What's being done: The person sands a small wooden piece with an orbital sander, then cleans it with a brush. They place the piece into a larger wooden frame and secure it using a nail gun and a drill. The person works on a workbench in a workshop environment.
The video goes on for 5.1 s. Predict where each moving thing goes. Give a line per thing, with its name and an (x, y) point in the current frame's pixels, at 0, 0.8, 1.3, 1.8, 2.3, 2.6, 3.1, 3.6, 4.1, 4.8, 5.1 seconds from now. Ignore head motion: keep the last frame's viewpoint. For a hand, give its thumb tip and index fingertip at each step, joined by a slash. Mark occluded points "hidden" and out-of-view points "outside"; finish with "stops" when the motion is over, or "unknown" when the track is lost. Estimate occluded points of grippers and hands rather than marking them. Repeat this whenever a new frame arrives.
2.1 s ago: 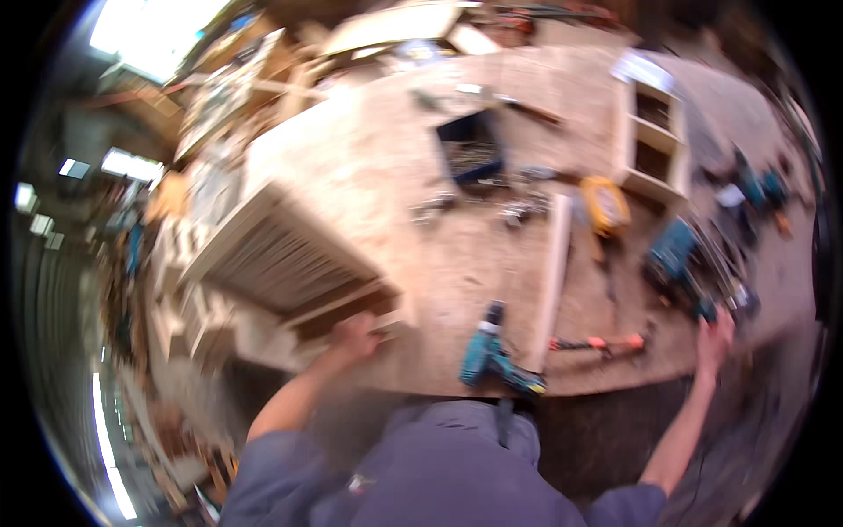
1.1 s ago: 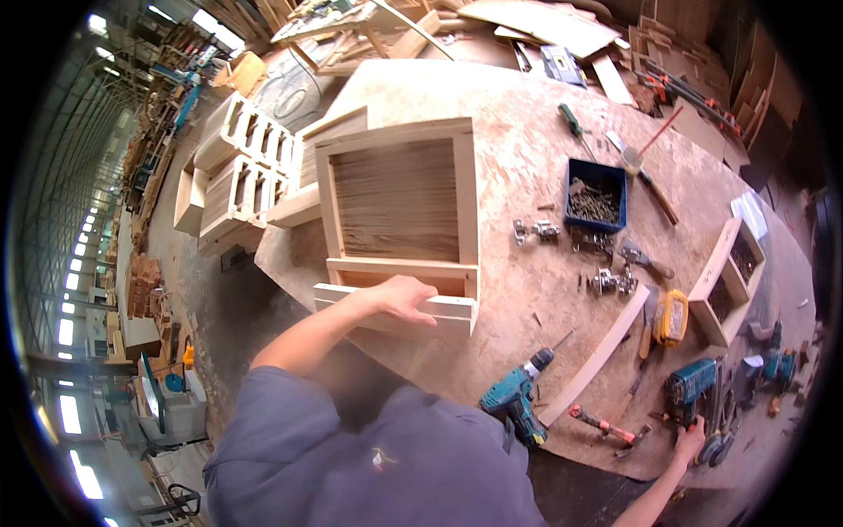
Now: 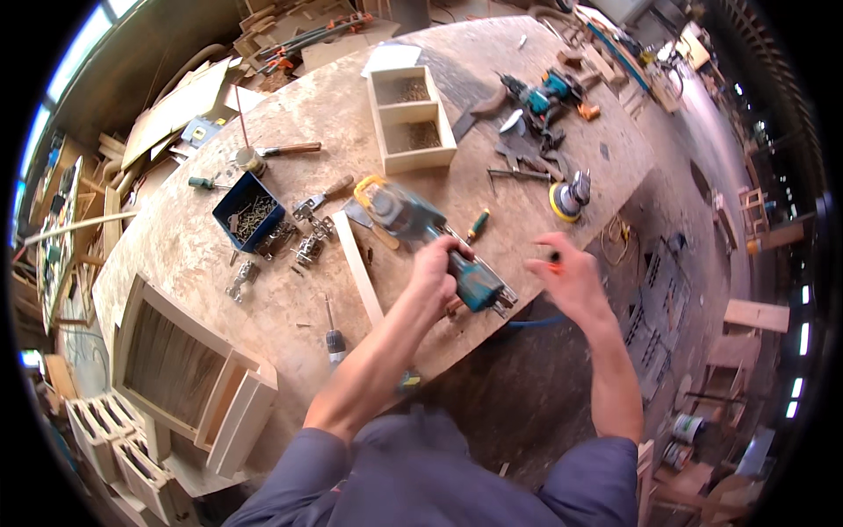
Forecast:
teal pneumatic nail gun: (441, 244) (286, 298) (287, 366) (322, 284) (508, 224) (510, 228) (485, 256) stops
blue air hose with orange coupler: (533, 321) (530, 382) (486, 399) (437, 415) (538, 375) (554, 363) (514, 388) (446, 423) stops
wooden frame with dark grained panel: (178, 372) (178, 372) (178, 372) (178, 372) (178, 372) (178, 372) (178, 372) (171, 389) (177, 415) (180, 410) (185, 403)
wooden strip with drilled holes: (234, 422) (234, 422) (234, 422) (234, 422) (234, 422) (234, 414) (209, 432) (232, 442) (255, 436) (267, 427) (268, 426)
left hand: (460, 237)/(459, 240) (340, 261)/(324, 243) (315, 324)/(301, 295) (393, 319)/(388, 287) (254, 386)/(241, 375) (239, 410)/(232, 399) (219, 423)/(213, 415) (246, 439)/(235, 426) (266, 430)/(256, 420) (279, 425)/(268, 420) (280, 426)/(270, 420)
right hand: (523, 274)/(527, 254) (442, 372)/(450, 334) (406, 413)/(422, 363) (403, 380)/(388, 315) (515, 263)/(520, 248) (515, 253)/(525, 236) (186, 308)/(200, 256) (152, 322)/(157, 305) (161, 363)/(162, 345) (174, 362)/(171, 336) (203, 360)/(198, 323)

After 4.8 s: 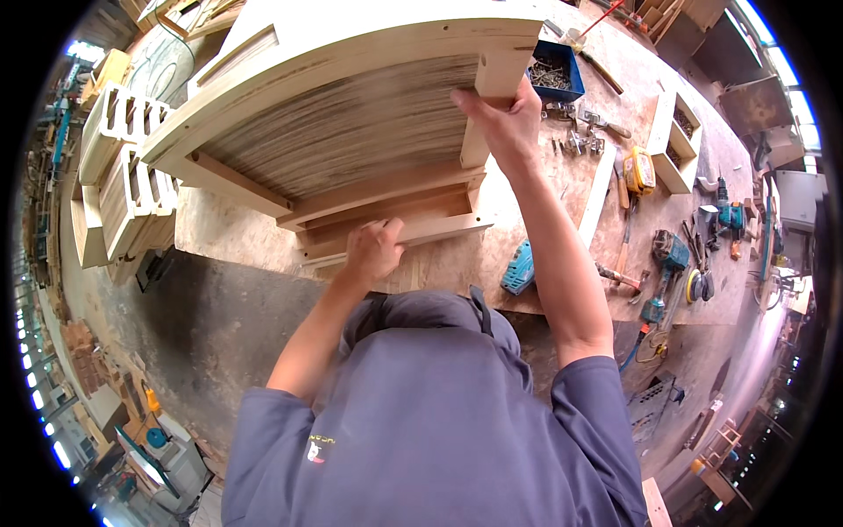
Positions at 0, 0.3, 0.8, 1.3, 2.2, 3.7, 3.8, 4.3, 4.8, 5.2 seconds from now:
teal pneumatic nail gun: (666, 269) (666, 269) (666, 269) (666, 269) (666, 269) (575, 252) (522, 240) (476, 224) (473, 221) (481, 225)
blue air hose with orange coupler: (630, 358) (630, 358) (630, 358) (630, 358) (630, 358) (511, 395) (498, 394) (508, 393) (497, 398) (496, 386)
left hand: (402, 246)/(397, 233) (399, 247)/(395, 234) (405, 247)/(401, 240) (433, 240)/(427, 232) (457, 238)/(452, 227) (460, 237)/(453, 228) (462, 238)/(453, 231) (454, 228)/(457, 230) (455, 232)/(457, 232) (461, 229)/(464, 230)
right hand: (452, 91)/(475, 70) (470, 122)/(495, 92) (496, 217)/(495, 228) (505, 216)/(506, 228) (487, 223)/(489, 232) (590, 294)/(597, 278) (551, 282)/(559, 277) (521, 261)/(531, 269) (519, 263)/(529, 258) (527, 259)/(539, 254)

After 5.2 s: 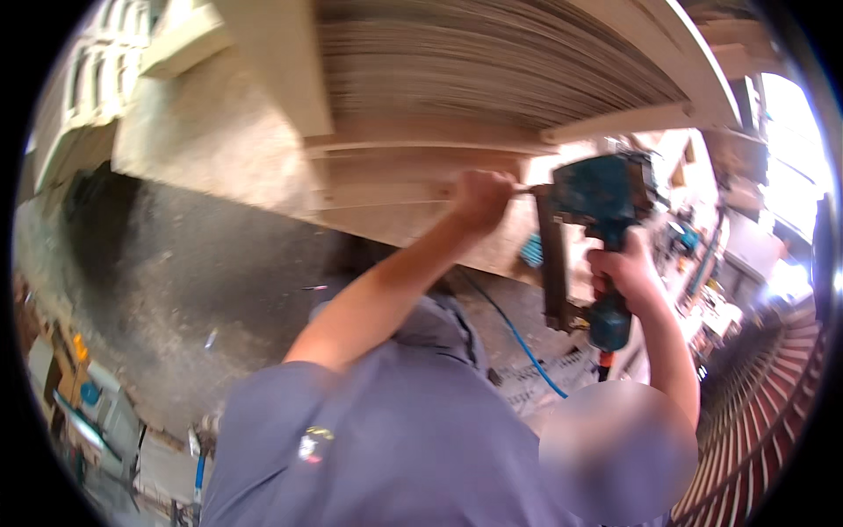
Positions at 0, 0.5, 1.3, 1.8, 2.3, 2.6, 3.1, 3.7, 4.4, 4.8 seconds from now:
teal pneumatic nail gun: (599, 228) (597, 230) (502, 231) (423, 222) (420, 216) (416, 218) (449, 254) (628, 277) (635, 275) (635, 275)
blue air hose with orange coupler: (537, 366) (508, 369) (465, 396) (422, 406) (417, 410) (404, 418) (541, 401) (575, 359) (617, 346) (617, 346)
wooden strip with drilled holes: (421, 194) (422, 192) (408, 191) (379, 200) (375, 196) (446, 192) stops
left hand: (496, 193)/(497, 194) (342, 206)/(348, 178) (336, 207)/(345, 186) (339, 205)/(348, 189) (339, 204)/(347, 187) (338, 223)/(316, 193) (315, 198)/(309, 192) (274, 190)/(269, 192) (256, 187)/(256, 186) (261, 183)/(261, 185)
right hand: (589, 255)/(597, 251) (587, 258)/(596, 259) (498, 270)/(503, 262) (440, 268)/(451, 270) (437, 265)/(446, 253) (440, 266)/(445, 257) (448, 297)/(460, 286) (618, 294)/(628, 289) (502, 190)/(506, 184) (590, 244)/(584, 244)

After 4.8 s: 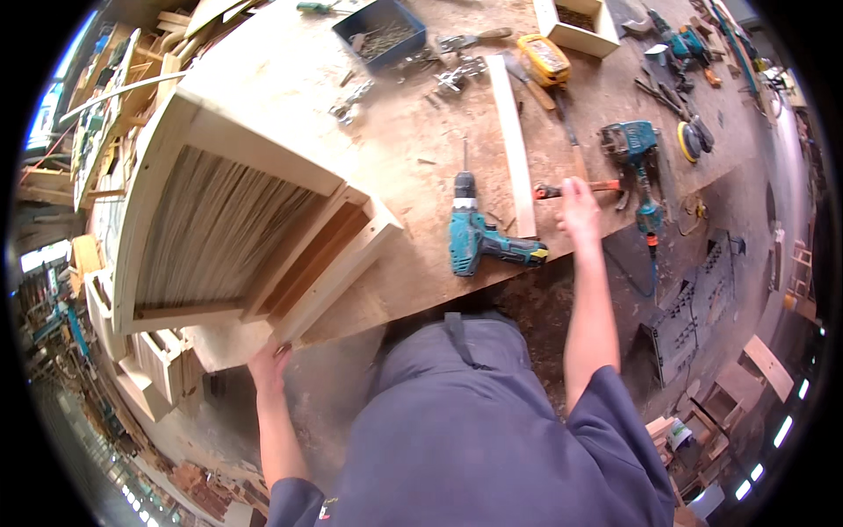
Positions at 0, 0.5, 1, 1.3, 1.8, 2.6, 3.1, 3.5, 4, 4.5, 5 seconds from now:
claw hammer with orange handle: (584, 188) (504, 225) (474, 216) (443, 240) (445, 244) (548, 161) stops
left hand: (271, 338)/(277, 336) (275, 338)/(277, 335) (275, 342)/(279, 338) (274, 340)/(279, 338) (274, 339)/(278, 338) (276, 337)/(280, 338) (276, 340)/(280, 340) (275, 340)/(278, 339) (297, 331)/(286, 311) (326, 313)/(312, 305) (351, 297)/(333, 275)
right hand: (557, 178)/(561, 180) (518, 255)/(510, 244) (489, 244)/(478, 235) (461, 276)/(452, 258) (465, 274)/(454, 258) (558, 178)/(557, 170) (384, 240)/(396, 228) (388, 232)/(400, 228) (513, 225)/(512, 224) (456, 202)/(450, 191) (397, 225)/(394, 226)

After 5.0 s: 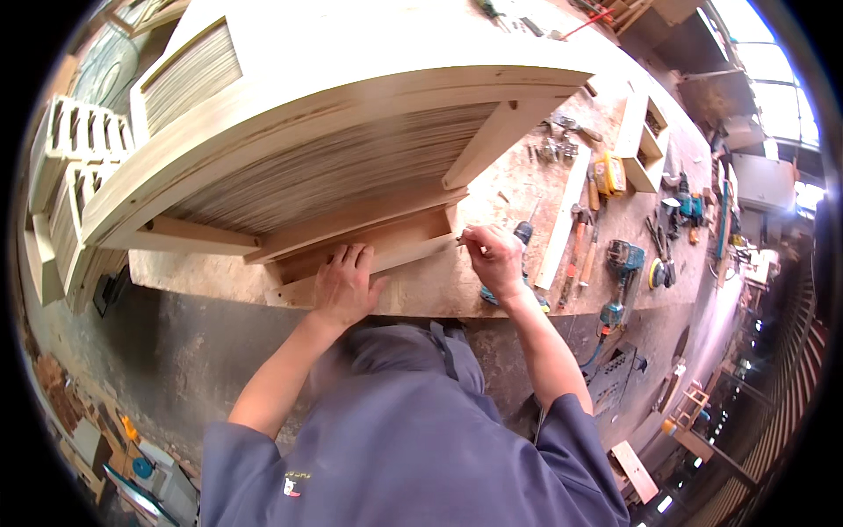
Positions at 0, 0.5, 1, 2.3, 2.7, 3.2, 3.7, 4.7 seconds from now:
teal cordless drill: (515, 263) (506, 266) (533, 278) (536, 225) (597, 251) hidden hidden (540, 300)
left hand: (378, 280)/(371, 250) (451, 248)/(449, 237) (451, 242)/(450, 237) (458, 244)/(454, 235) (440, 248)/(436, 235) (444, 254)/(440, 242) (442, 255)/(437, 243) (427, 254)/(418, 241)
right hand: (467, 237)/(468, 237) (509, 269)/(507, 242) (539, 300)/(554, 263) (562, 255)/(503, 201) (563, 267)/(528, 221) (553, 273)/(530, 245) (556, 284)/(528, 262) (533, 314)/(541, 266)

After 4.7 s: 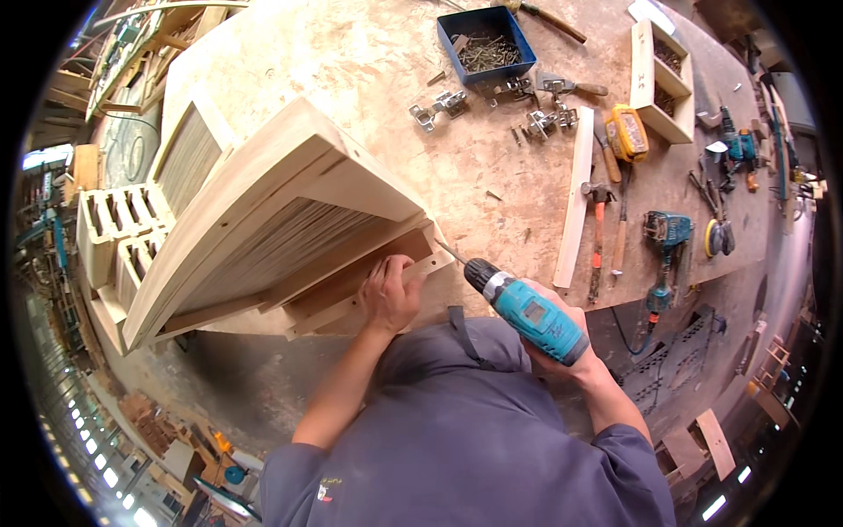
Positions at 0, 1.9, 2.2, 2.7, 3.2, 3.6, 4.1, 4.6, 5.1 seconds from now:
teal cordless drill: (533, 316) (493, 301) (498, 292) (471, 337) (476, 356) (465, 352) (512, 314) (425, 345) (356, 311)
left hand: (420, 275)/(409, 263) (337, 281)/(339, 276) (332, 290)/(329, 282) (345, 294)/(341, 286) (345, 296)/(340, 292) (350, 293)/(345, 288) (359, 304)/(356, 301) (359, 301)/(358, 297) (366, 298)/(368, 285)
right hand: (525, 333)/(524, 281) (501, 313)/(488, 260) (501, 305)/(488, 256) (465, 373)/(458, 341) (459, 397)/(464, 341) (456, 396)/(452, 356) (510, 367)/(506, 323) (435, 375)/(408, 313) (369, 359)/(373, 322)

